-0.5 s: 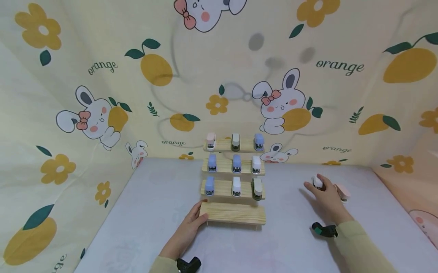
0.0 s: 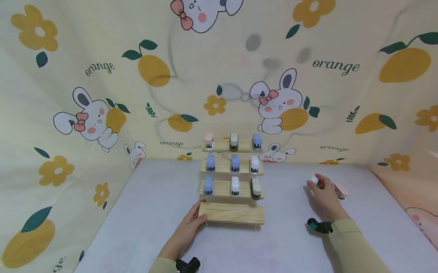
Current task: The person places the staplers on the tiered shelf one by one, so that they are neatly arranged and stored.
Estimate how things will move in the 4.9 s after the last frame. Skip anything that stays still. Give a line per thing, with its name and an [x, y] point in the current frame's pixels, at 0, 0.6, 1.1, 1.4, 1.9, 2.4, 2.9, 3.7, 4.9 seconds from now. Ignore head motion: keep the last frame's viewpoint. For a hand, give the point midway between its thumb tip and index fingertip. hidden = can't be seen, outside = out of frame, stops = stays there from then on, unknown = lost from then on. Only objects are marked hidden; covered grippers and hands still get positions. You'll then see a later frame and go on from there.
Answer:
white mini stapler: [313, 181] [312, 182] [309, 193] [298, 195] [283, 204] [266, 212] [243, 212] [211, 207] [211, 208]
right hand: [317, 177] [316, 179] [315, 186] [303, 191] [286, 204] [272, 216] [250, 220] [217, 215] [220, 219]

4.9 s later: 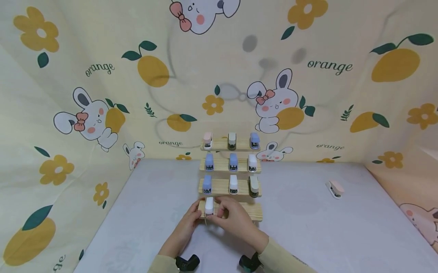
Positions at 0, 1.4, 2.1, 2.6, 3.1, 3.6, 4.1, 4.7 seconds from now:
pink mini stapler: [335, 188] [335, 188] [335, 188] [335, 188] [333, 186] [332, 186] [332, 185] [319, 197]
right hand: [219, 217] [322, 181] [335, 179] [336, 182] [338, 182] [338, 183] [337, 183] [324, 192]

